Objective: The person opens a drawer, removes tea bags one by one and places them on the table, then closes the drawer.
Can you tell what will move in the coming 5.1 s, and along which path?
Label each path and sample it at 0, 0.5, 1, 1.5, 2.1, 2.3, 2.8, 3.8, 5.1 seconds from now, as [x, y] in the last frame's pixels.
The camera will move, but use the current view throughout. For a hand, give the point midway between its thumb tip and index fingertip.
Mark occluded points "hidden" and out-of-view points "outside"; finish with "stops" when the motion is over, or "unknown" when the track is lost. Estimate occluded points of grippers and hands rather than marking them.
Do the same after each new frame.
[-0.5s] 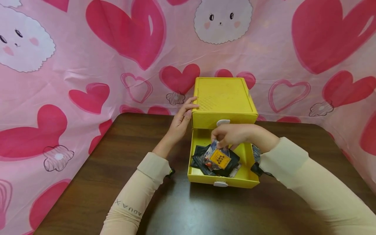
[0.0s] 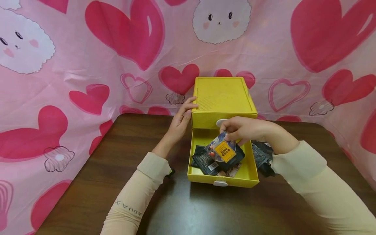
tea bag with orange label: [226, 152] [239, 142] [265, 134] [277, 137] [260, 147] [255, 151] stops
right hand: [224, 139] [241, 129] [275, 122] [290, 129] [266, 139] [263, 139] [262, 129] [205, 143] [204, 152]

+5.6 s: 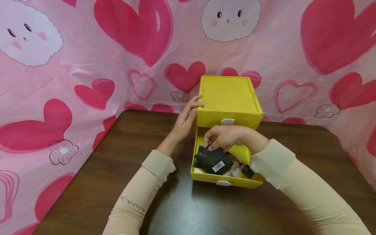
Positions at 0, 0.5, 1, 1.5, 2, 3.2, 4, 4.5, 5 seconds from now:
black tea bag with barcode: [214, 161] [220, 154] [243, 144] [269, 144] [283, 139] [276, 153] hidden hidden hidden
right hand: [208, 150] [216, 142] [242, 132] [273, 130] [288, 128] [269, 128] [218, 140] [208, 149] [206, 153]

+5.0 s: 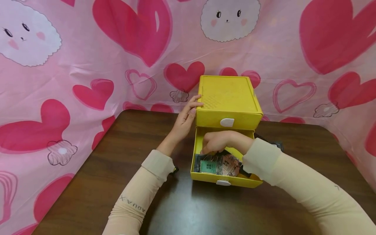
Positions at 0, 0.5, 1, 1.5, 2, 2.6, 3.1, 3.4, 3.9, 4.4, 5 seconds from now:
tea bag with green label: [209, 166] [209, 166] [209, 162] [216, 156] [233, 146] [262, 143] [276, 141] [268, 145] [264, 147] [262, 153] [262, 153]
right hand: [206, 153] [201, 157] [204, 152] [212, 145] [232, 134] [265, 130] [281, 130] [273, 136] [268, 138] [269, 133] [232, 140]

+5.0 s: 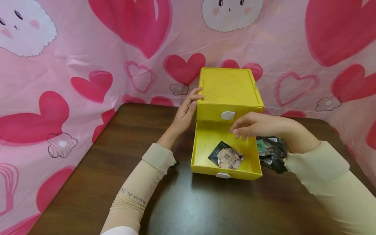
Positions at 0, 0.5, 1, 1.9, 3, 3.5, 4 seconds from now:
tea bag with beige label: [226, 156] [226, 156] [225, 155] [218, 159] [221, 155] [237, 144] hidden
right hand: [234, 134] [213, 141] [214, 143] [209, 151] [215, 140] [237, 127] unknown

